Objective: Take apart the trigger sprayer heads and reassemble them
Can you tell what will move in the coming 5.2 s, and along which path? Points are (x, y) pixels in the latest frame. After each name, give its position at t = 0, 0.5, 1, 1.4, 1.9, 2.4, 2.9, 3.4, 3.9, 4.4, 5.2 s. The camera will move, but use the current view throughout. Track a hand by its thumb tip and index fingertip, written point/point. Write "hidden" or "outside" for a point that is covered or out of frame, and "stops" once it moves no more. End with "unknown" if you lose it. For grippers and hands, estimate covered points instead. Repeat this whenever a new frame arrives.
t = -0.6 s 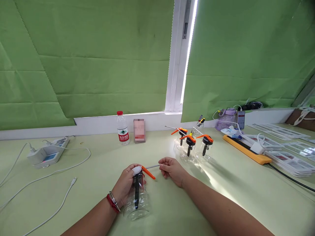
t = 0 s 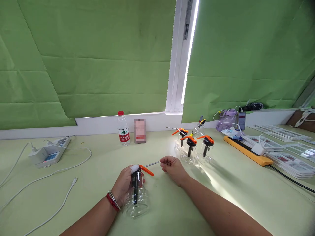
clear plastic bottle body: (136, 199) (139, 195) (151, 180) (151, 176) (150, 174) (151, 175) (159, 159) (174, 150) (182, 154) stops
black sprayer head with metal spout: (136, 171) (133, 168) (129, 166) (133, 173) (131, 171) (131, 171) (124, 168) (127, 168) (130, 170) (130, 170) (141, 166)
orange trigger lever: (146, 170) (143, 164) (137, 155) (137, 156) (134, 155) (135, 156) (125, 152) (127, 152) (133, 155) (132, 155) (138, 173)
black pump cylinder tube: (135, 193) (137, 190) (147, 177) (150, 174) (149, 172) (150, 173) (140, 160) (142, 160) (146, 168) (146, 166) (159, 168)
small brass nozzle tip: (160, 161) hidden hidden hidden hidden hidden (157, 172) stops
clear spray bottle with orange trigger: (190, 148) (190, 148) (190, 148) (190, 148) (190, 148) (190, 148) (190, 148) (195, 147) (200, 146) stops
clear spray bottle with orange trigger: (206, 148) (206, 148) (206, 148) (206, 148) (206, 148) (206, 148) (206, 148) (210, 147) (215, 147) stops
left hand: (140, 166)/(140, 170) (136, 162)/(138, 166) (135, 162)/(136, 161) (134, 160)/(135, 170) (132, 160)/(135, 170) (131, 162)/(134, 170) (125, 158)/(126, 166) (127, 160)/(128, 165) (131, 159)/(131, 168) (130, 161)/(132, 166) (145, 175)/(142, 162)
right hand: (160, 164)/(160, 164) (158, 172)/(154, 167) (159, 170)/(154, 173) (159, 192)/(153, 163) (158, 191)/(155, 157) (158, 184)/(156, 156) (169, 166)/(161, 160) (173, 159)/(179, 145) (178, 161)/(183, 147) (180, 155)/(192, 139) (159, 168)/(155, 171)

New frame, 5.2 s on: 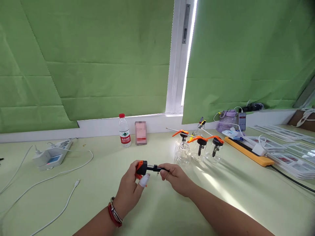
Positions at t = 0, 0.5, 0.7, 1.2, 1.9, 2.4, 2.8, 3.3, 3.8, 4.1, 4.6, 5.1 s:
black sprayer head with metal spout: (143, 168) (143, 178) (144, 180) (144, 178) (144, 177) (143, 176) (143, 177) (143, 176) (142, 177) (142, 176) (142, 176) (140, 174)
orange trigger lever: (139, 174) (149, 191) (151, 195) (150, 193) (150, 194) (150, 193) (150, 194) (149, 193) (148, 193) (148, 193) (148, 192) (144, 191)
black pump cylinder tube: (160, 169) (158, 176) (158, 176) (156, 176) (156, 176) (156, 175) (156, 175) (155, 175) (155, 175) (155, 175) (156, 175) (163, 170)
left hand: (147, 176)/(143, 163) (149, 178)/(141, 186) (150, 180)/(142, 188) (148, 177)/(142, 185) (148, 177)/(141, 185) (148, 177)/(141, 184) (147, 177)/(141, 184) (147, 177)/(141, 183) (146, 177)/(141, 183) (146, 177)/(141, 183) (146, 177)/(140, 184) (143, 174)/(137, 181)
right hand: (160, 170)/(156, 172) (161, 176)/(157, 173) (161, 177)/(156, 173) (159, 178)/(154, 176) (160, 178)/(155, 176) (159, 177)/(155, 175) (159, 177)/(154, 174) (159, 177)/(154, 174) (159, 177)/(154, 174) (159, 177)/(154, 174) (160, 177)/(154, 174) (167, 173)/(163, 172)

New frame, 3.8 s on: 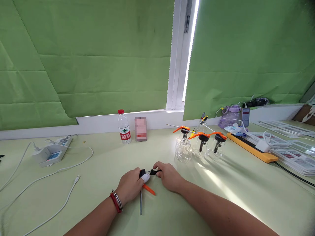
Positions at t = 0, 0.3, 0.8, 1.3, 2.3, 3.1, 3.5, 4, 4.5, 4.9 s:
orange trigger lever: (149, 189) (149, 189) (148, 189) (144, 187) stops
black pump cylinder tube: (156, 172) (155, 171) (156, 172) (163, 167) (174, 162) (177, 162) (174, 165) (168, 168) (169, 166) (171, 167)
left hand: (146, 173)/(141, 180) (146, 173)/(141, 180) (146, 173)/(140, 180) (143, 171)/(137, 177) stops
right hand: (160, 174)/(154, 171) (160, 174)/(154, 171) (160, 174)/(154, 170) (167, 169)/(163, 168) (174, 161)/(174, 164) (177, 160)/(181, 165) (175, 167)/(176, 167) (170, 171)/(170, 170) (170, 171)/(167, 171) (162, 187)/(161, 186)

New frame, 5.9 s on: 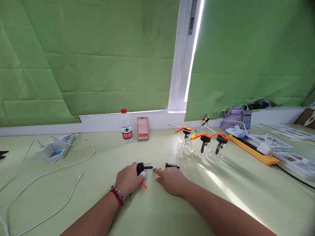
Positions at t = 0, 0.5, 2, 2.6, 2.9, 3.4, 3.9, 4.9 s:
black sprayer head with metal spout: (141, 168) (147, 171) (155, 210) (146, 193) (148, 191) (156, 176) (165, 165) (130, 159)
orange trigger lever: (144, 185) (141, 191) (162, 206) (132, 208) (140, 199) (139, 186) (139, 182) (139, 175)
thin metal piston rod: (147, 164) (154, 173) (150, 176) stops
left hand: (141, 172)/(138, 172) (144, 176)/(142, 176) (147, 220)/(151, 213) (141, 211)/(146, 194) (146, 195)/(144, 186) (145, 176)/(142, 178) (141, 170)/(140, 176) (132, 165)/(130, 156)
right hand: (158, 178)/(156, 172) (160, 177)/(162, 187) (157, 181)/(155, 186) (155, 176)/(152, 181) (149, 190)/(149, 178) (156, 179)/(157, 175) (166, 159)/(167, 165) (165, 160)/(163, 157)

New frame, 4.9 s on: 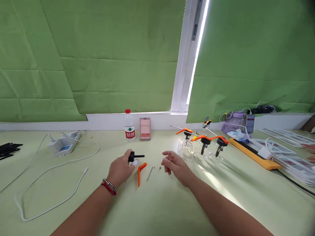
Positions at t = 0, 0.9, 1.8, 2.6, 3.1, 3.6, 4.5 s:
black sprayer head with metal spout: (132, 157) (123, 161) (128, 160) (122, 162) stops
clear spray bottle with orange trigger: (204, 147) (204, 147) (216, 142) (183, 185) (183, 184) (184, 183) (183, 182)
left hand: (134, 162)/(132, 154) (127, 163)/(124, 160) (132, 157)/(130, 149) (144, 167)/(146, 167) (145, 166)/(145, 173) (148, 169)/(148, 170) (149, 165)/(148, 176)
right hand: (165, 158)/(164, 155) (174, 163)/(170, 163) (207, 137)/(216, 129) (169, 168)/(168, 165) stops

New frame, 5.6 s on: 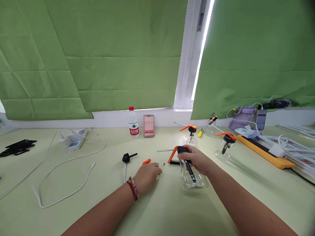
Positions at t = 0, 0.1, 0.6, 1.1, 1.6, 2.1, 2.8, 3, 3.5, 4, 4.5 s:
clear spray bottle with orange trigger: (190, 170) (190, 169) (191, 168) (191, 167) (192, 168) (192, 167) (188, 171) (173, 181) (148, 187) (150, 173) (151, 170)
left hand: (158, 176)/(158, 181) (159, 177)/(159, 181) (164, 168)/(164, 172) (164, 168)/(166, 172) (161, 168)/(164, 170) (163, 168)/(164, 168) (162, 174)/(165, 170) (174, 186)/(168, 157) (153, 168)/(151, 153) (137, 156)/(139, 149) (140, 153)/(139, 164)
right hand: (178, 156)/(180, 152) (179, 155)/(180, 152) (179, 154)/(181, 152) (180, 154)/(183, 151) (180, 154)/(183, 152) (180, 154)/(182, 151) (175, 157)/(178, 153) (166, 166)/(167, 159) (168, 163)/(169, 165) (162, 174)/(156, 171) (164, 184)/(159, 162)

